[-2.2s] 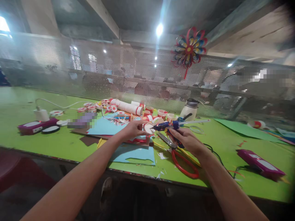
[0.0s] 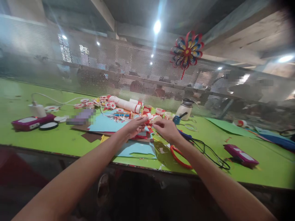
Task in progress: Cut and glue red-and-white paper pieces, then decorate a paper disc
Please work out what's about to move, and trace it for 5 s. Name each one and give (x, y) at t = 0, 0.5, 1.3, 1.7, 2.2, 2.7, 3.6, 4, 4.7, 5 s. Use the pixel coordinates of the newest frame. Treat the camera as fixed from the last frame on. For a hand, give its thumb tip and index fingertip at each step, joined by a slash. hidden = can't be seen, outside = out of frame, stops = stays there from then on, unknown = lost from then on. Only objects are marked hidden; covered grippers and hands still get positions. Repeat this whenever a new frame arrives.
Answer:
left hand: (150, 118)/(148, 120) (150, 117)/(148, 121) (150, 118)/(147, 114) (154, 128)/(152, 118) (155, 130)/(152, 119) (154, 129)/(151, 119) (155, 132)/(153, 121) (154, 133)/(152, 122) (154, 129)/(151, 118) (154, 127)/(150, 117)
right hand: (154, 124)/(152, 126) (145, 129)/(143, 129) (154, 124)/(155, 127) (155, 122)/(157, 123) (153, 123)/(155, 126) (155, 123)/(157, 125) (154, 126)/(152, 123) (154, 127)/(152, 124) (155, 126)/(152, 121) (152, 129)/(152, 121)

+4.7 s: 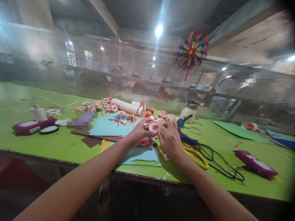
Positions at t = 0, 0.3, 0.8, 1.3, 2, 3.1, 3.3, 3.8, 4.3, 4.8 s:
right hand: (158, 131)/(155, 125) (155, 134)/(155, 125) (153, 136)/(155, 124) (153, 136)/(156, 125) (153, 137)/(154, 126) (160, 132)/(159, 125) (163, 130)/(160, 124) (155, 135)/(154, 127) stops

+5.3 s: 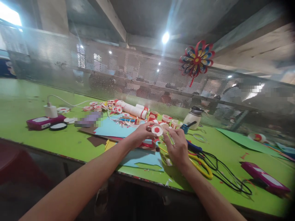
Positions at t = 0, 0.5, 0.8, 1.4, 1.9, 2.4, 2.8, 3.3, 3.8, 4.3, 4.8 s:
white paper disc with red center: (157, 130) (158, 130) (159, 129) (159, 131) (157, 128) (150, 126) (151, 126) (157, 132) (160, 136) (159, 135) (157, 137)
left hand: (159, 137)/(158, 125) (160, 139)/(160, 124) (160, 140)/(160, 124) (162, 141)/(161, 127) (159, 136)/(158, 123) (151, 133)/(152, 121) (151, 134)/(154, 122) (156, 140)/(159, 126) (162, 143)/(165, 134) (163, 138)/(162, 131) (160, 138)/(158, 133)
right hand: (165, 135)/(164, 128) (169, 132)/(167, 130) (168, 131)/(164, 134) (165, 132)/(163, 139) (166, 131)/(162, 136) (162, 134)/(160, 141) (161, 135)/(160, 143) (164, 132)/(165, 132) (161, 136)/(160, 140) (160, 136)/(158, 140) (160, 136)/(158, 136)

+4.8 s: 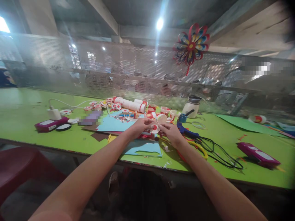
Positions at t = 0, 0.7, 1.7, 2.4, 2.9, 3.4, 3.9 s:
right hand: (157, 126)/(156, 127) (156, 127)/(155, 129) (156, 127)/(156, 129) (156, 127)/(156, 129) (158, 125)/(157, 127) (161, 120)/(160, 130) (177, 112)/(176, 122)

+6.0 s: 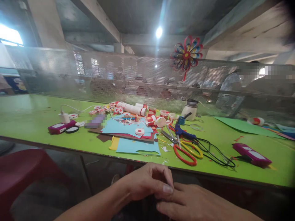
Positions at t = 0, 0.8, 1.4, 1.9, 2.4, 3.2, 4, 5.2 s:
white paper disc with red center: (140, 131) (140, 131) (140, 130) (139, 130) (142, 127) (150, 129) (150, 134) (149, 136)
white pen with black clip: hidden hidden hidden hidden hidden (173, 117) (174, 119) (167, 122)
left hand: (170, 192)/(172, 188) (136, 122)/(134, 120) (140, 138)/(143, 128) (141, 134)/(144, 128) (145, 131)/(147, 122) (154, 135)/(153, 129) (152, 140)/(152, 136) (151, 144)/(151, 135)
right hand: (171, 218)/(160, 218) (199, 139)/(198, 139) (173, 129)/(172, 130) (166, 128)/(167, 126) unknown

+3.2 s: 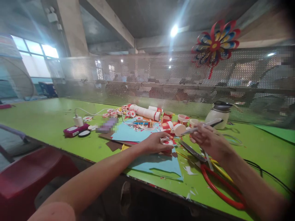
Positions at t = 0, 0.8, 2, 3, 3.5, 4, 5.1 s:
white paper disc with red center: (168, 141) (168, 147) (166, 150) (168, 151) (168, 147) stops
white pen with black clip: (202, 127) (203, 129) (194, 135) (192, 146) (194, 145) (192, 146) (192, 149)
left hand: (173, 148)/(171, 139) (171, 156)/(170, 149) (169, 161)/(169, 147) (167, 159)/(172, 147) (169, 158)/(174, 144) (170, 157)/(172, 145) (170, 159)/(171, 145)
right hand: (197, 127)/(197, 129) (200, 123)/(192, 128) (181, 136)/(181, 136) (180, 145)/(182, 150) (181, 142)/(183, 147) (180, 143)/(178, 144) (177, 146)/(178, 151)

